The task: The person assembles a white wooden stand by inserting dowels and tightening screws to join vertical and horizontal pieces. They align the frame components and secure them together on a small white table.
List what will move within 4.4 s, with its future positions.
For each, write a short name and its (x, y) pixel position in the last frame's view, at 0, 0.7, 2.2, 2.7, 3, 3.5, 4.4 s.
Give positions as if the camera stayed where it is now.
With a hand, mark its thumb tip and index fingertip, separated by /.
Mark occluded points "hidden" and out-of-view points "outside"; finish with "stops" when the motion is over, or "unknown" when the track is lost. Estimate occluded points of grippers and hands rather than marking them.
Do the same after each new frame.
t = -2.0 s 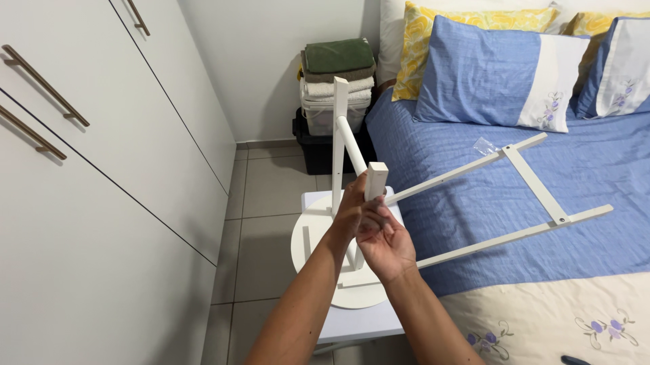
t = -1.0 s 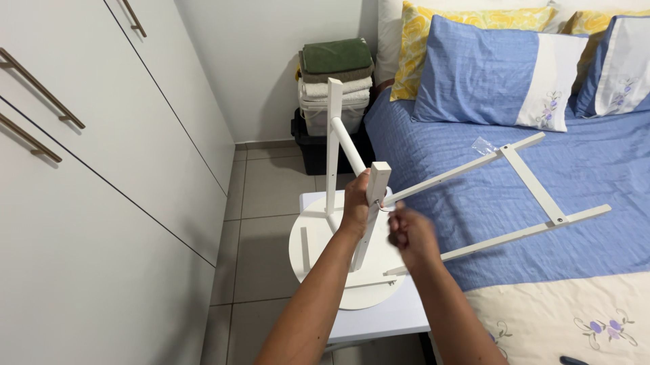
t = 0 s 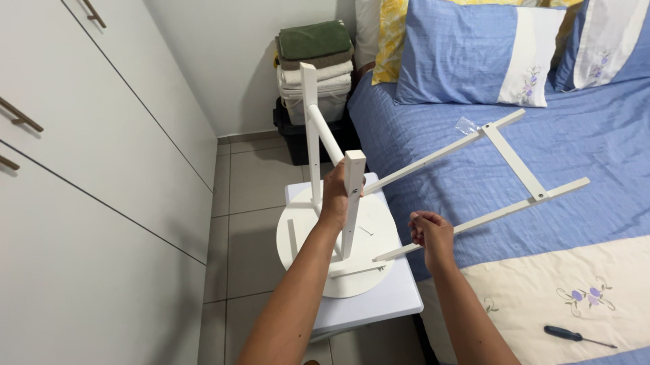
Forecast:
white wooden leg frame with dowels: (333, 162) (332, 148) (333, 174) stops
small metal allen key: (366, 231) (364, 224) (363, 226) (353, 213) (354, 214) (356, 212) (352, 208)
left hand: (350, 162)/(361, 172) (348, 151)/(355, 163) (344, 168)/(355, 187) stops
right hand: (414, 216)/(414, 217) (369, 236)/(370, 229) (373, 211)/(372, 221) (367, 203)/(359, 205) stops

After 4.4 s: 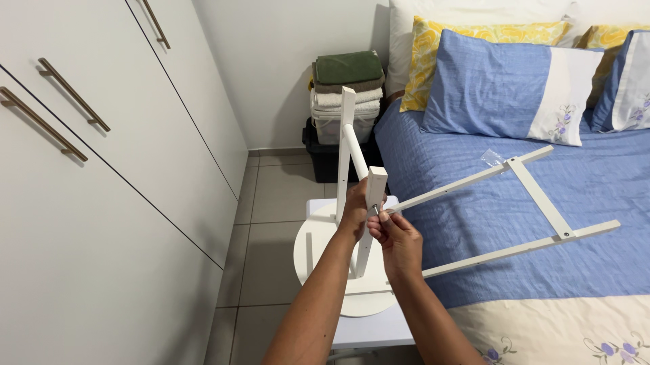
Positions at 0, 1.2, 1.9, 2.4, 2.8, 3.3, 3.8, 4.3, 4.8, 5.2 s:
small metal allen key: (378, 212) (385, 210) (384, 209) (384, 211) (383, 211) (392, 212) (382, 216) (380, 222) (380, 215) (381, 209)
right hand: (384, 215)/(378, 215) (387, 211)/(386, 213) (385, 209)/(383, 211) (379, 215)/(404, 219) (380, 217)/(398, 204) (389, 219)/(406, 208) (381, 220)/(378, 231) (389, 218)/(371, 239) (391, 213)/(385, 212) (373, 209)/(383, 221)

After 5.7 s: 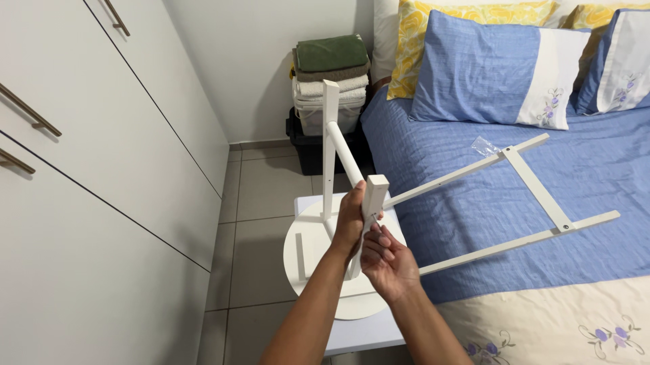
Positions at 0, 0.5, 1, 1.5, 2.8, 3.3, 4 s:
small metal allen key: (377, 222) (374, 224) (369, 233) hidden (375, 219) (368, 225) (364, 229)
right hand: (389, 220)/(376, 231) (374, 229)/(381, 247) (380, 226)/(358, 250) (383, 225)/(384, 221) (380, 224)/(382, 243) (372, 219)/(359, 244) (382, 220)/(361, 236)

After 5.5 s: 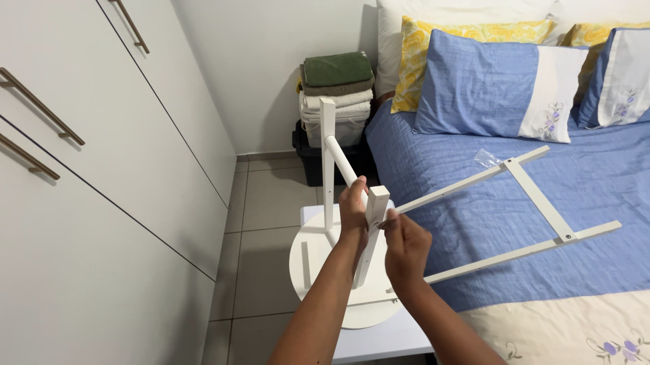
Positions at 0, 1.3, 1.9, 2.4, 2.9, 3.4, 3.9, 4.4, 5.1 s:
small metal allen key: (384, 222) (373, 232) (370, 240) (375, 234) (380, 229) (384, 224) (385, 226) stops
left hand: (360, 180)/(364, 195) (359, 179)/(365, 195) (366, 190)/(381, 207) (370, 193)/(382, 211) (368, 191)/(381, 211) (365, 192)/(378, 207) (367, 191)/(379, 205) (364, 191)/(375, 205) (365, 193)/(373, 207)
right hand: (390, 212)/(383, 235) (378, 226)/(367, 245) (382, 229)/(366, 252) (384, 233)/(388, 227) (375, 217)/(383, 236) (403, 210)/(379, 234) (388, 228)/(399, 220) (376, 227)/(386, 227) (375, 230)/(378, 240)

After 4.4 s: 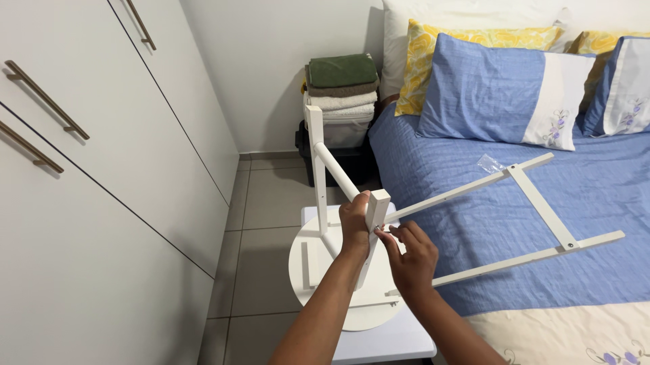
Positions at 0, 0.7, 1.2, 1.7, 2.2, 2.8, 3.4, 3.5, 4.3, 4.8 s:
white wooden leg frame with dowels: (346, 194) (346, 197) (350, 199) (349, 197) (351, 197) (356, 195) (363, 197) (367, 202) (345, 218) (354, 223)
small metal allen key: (383, 230) (382, 231) (377, 236) (375, 233) (381, 231) (378, 229) (391, 200) (394, 190) (385, 228) (401, 204)
left hand: (367, 193)/(377, 208) (367, 196)/(375, 210) (367, 199)/(375, 216) (365, 193)/(375, 210) (368, 193)/(377, 208) (372, 187)/(379, 204) (376, 161)/(390, 183) (378, 155)/(393, 172) (352, 159)/(362, 173) (360, 164)/(375, 182)
right hand: (378, 230)/(388, 231) (376, 234)/(379, 244) (377, 243)/(375, 234) (374, 238)/(371, 236) (378, 233)/(376, 230) (378, 234)/(375, 228) (396, 209)/(390, 204) (398, 202)/(393, 200) (387, 234)/(378, 235) (403, 196)/(402, 189)

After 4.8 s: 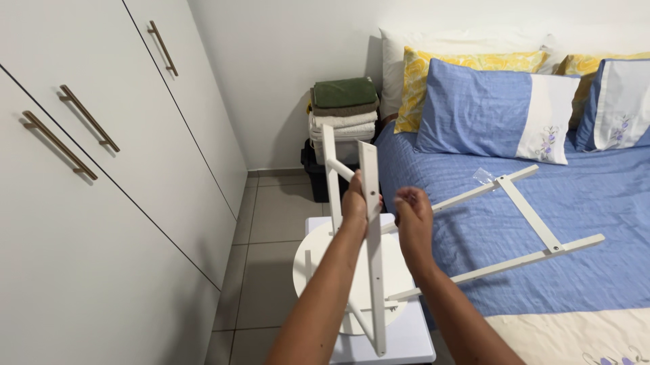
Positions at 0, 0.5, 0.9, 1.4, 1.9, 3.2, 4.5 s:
white wooden leg frame with dowels: (354, 223) (352, 226) (362, 218) (358, 207) (346, 206) (358, 214) (361, 213)
small metal allen key: (395, 202) (407, 186) (415, 174) hidden hidden (377, 199) (371, 191)
left hand: (360, 170)/(374, 186) (319, 204)/(295, 202) (324, 184)/(319, 184) (336, 184)/(335, 189) (337, 175)/(356, 175) (358, 167)/(368, 184) (362, 171)/(375, 185)
right hand: (397, 196)/(397, 190) (389, 194)/(387, 188) (406, 175)/(400, 176) (405, 160)/(405, 152) (361, 221)/(353, 213) (383, 200)/(383, 204) (373, 194)/(374, 195)

